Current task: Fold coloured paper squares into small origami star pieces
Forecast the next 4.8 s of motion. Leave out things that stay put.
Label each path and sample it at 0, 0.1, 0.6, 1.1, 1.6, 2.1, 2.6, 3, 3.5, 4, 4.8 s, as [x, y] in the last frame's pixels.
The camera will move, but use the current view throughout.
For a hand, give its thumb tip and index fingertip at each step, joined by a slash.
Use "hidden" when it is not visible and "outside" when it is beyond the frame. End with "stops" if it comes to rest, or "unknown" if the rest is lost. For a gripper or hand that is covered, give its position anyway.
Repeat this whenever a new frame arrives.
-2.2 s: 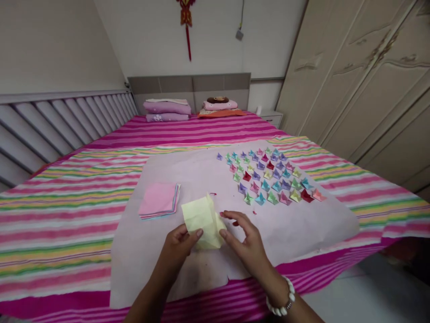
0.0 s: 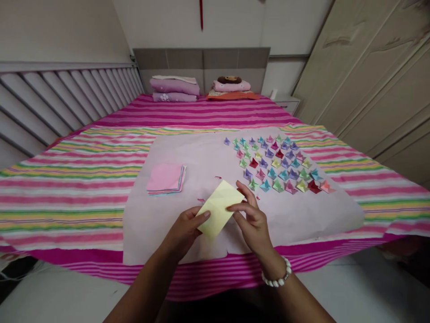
pale yellow origami paper: [219, 208] [215, 205] [216, 217] [205, 196] [209, 202] [208, 202] [211, 199] [210, 199] [218, 209] [223, 211] [231, 225]
left hand: [212, 211]/[217, 209] [210, 208]/[215, 207] [199, 201]/[206, 199] [210, 199]/[218, 203] [213, 206]/[221, 204] [210, 202]/[216, 197] [218, 214]/[222, 204] [216, 208]/[219, 205] [221, 216]/[220, 211] [216, 214]/[212, 204] [223, 217]/[222, 221]
right hand: [233, 210]/[228, 210] [235, 207]/[233, 194] [229, 209]/[229, 206] [219, 220]/[222, 199] [227, 218]/[215, 212] [228, 219]/[219, 216] [227, 210]/[227, 216] [219, 215]/[226, 213] [222, 210]/[223, 214] [225, 210]/[222, 202] [225, 211]/[226, 205]

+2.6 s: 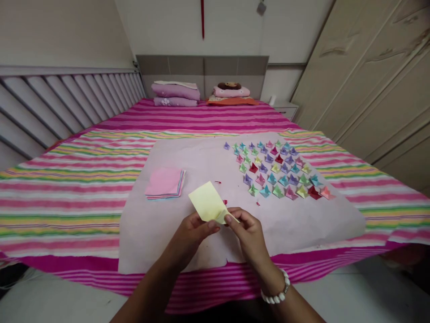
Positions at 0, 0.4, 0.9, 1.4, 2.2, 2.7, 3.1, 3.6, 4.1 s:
pale yellow origami paper: [210, 205] [210, 205] [218, 216] [223, 217] [231, 232] [224, 230] [223, 229] [227, 228] [221, 230]
left hand: [218, 220]/[222, 210] [216, 214]/[219, 211] [221, 222]/[220, 217] [216, 220]/[211, 210] [223, 224]/[222, 228] [216, 219]/[217, 228] unknown
right hand: [227, 216]/[227, 222] [219, 222]/[226, 219] [222, 217]/[223, 220] [225, 217]/[222, 208] [225, 218]/[226, 211] [238, 207]/[227, 212] [228, 216]/[225, 217] [222, 222]/[223, 222] [225, 222]/[219, 220]

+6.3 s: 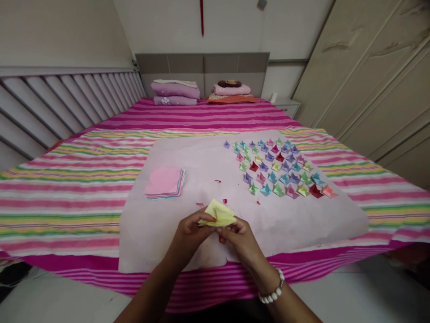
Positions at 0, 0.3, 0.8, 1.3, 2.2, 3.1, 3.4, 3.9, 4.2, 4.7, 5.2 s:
pale yellow origami paper: [218, 214] [218, 215] [219, 219] [218, 221] [219, 225] [219, 233] [219, 229] [216, 219] [219, 225] [223, 232] [220, 230]
left hand: [216, 226]/[214, 222] [214, 223]/[217, 217] [214, 229]/[222, 219] [217, 230]/[220, 222] [216, 225]/[219, 224] [216, 227]/[211, 232] [222, 232]/[219, 218] [216, 221]/[217, 218] [214, 221]/[217, 216] [217, 226]/[212, 226] [215, 222]/[213, 223]
right hand: [215, 228]/[217, 227] [219, 222]/[217, 225] [223, 221]/[222, 223] [222, 223]/[223, 225] [220, 227]/[221, 220] [221, 227]/[224, 230] [222, 224]/[225, 228] [226, 221]/[228, 224] [228, 216]/[224, 224] [224, 221]/[223, 226] [219, 230]/[221, 228]

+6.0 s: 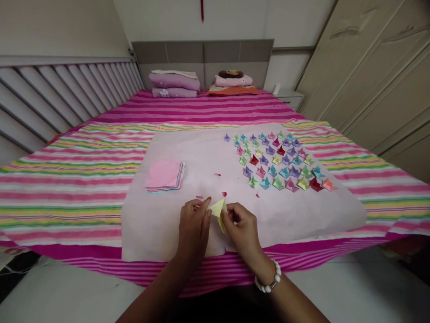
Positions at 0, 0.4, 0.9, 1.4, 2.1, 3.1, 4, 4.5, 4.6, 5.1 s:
left hand: [208, 212]/[210, 199] [216, 216]/[215, 203] [214, 214]/[220, 211] [215, 210]/[218, 206] [216, 211]/[217, 212] [213, 200]/[213, 208] [218, 213]/[218, 210] stops
right hand: [222, 210]/[221, 216] [221, 211]/[218, 215] [224, 213]/[217, 211] [224, 209]/[222, 207] [216, 217]/[218, 216] [212, 219]/[217, 228] [221, 219]/[222, 212] stops

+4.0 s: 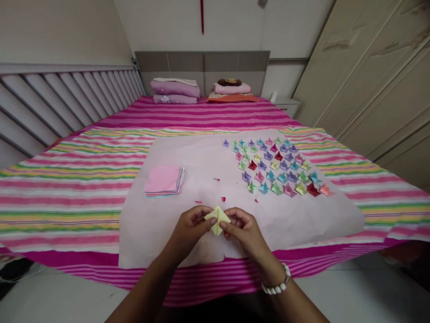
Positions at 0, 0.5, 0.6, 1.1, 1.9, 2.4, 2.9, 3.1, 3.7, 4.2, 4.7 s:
left hand: [217, 218]/[217, 215] [218, 219]/[219, 216] [217, 218]/[218, 217] [219, 220]/[216, 217] [216, 220]/[221, 215] [218, 221]/[221, 226] [214, 217]/[213, 222] [213, 214]/[211, 220] [216, 218]/[217, 214] [214, 218]/[217, 220] [219, 218]/[214, 204]
right hand: [220, 224]/[222, 217] [222, 220]/[222, 217] [223, 220]/[223, 218] [221, 222]/[221, 217] [220, 219]/[219, 212] [219, 220]/[221, 224] [224, 216]/[225, 218] [226, 215]/[226, 217] [226, 212]/[224, 220] [221, 220]/[217, 218] [221, 214]/[220, 216]

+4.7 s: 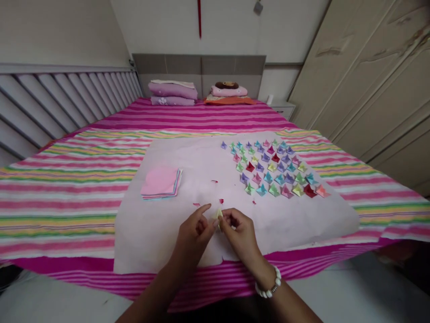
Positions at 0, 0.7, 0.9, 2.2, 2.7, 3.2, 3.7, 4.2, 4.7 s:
pale yellow origami paper: [219, 219] [218, 220] [215, 218] [211, 224] [214, 221] [216, 216] [217, 220] stops
left hand: [217, 222]/[212, 207] [208, 224]/[218, 223] [215, 225]/[220, 218] [213, 212]/[212, 226] [215, 218]/[214, 224] [213, 218]/[207, 216] [215, 223]/[213, 221] stops
right hand: [219, 217]/[218, 219] [220, 217]/[219, 215] [219, 216]/[217, 215] [207, 227]/[210, 238] [211, 224]/[213, 236] [219, 222]/[221, 213] [217, 223]/[221, 220] [217, 225]/[218, 221] [220, 223]/[220, 223]

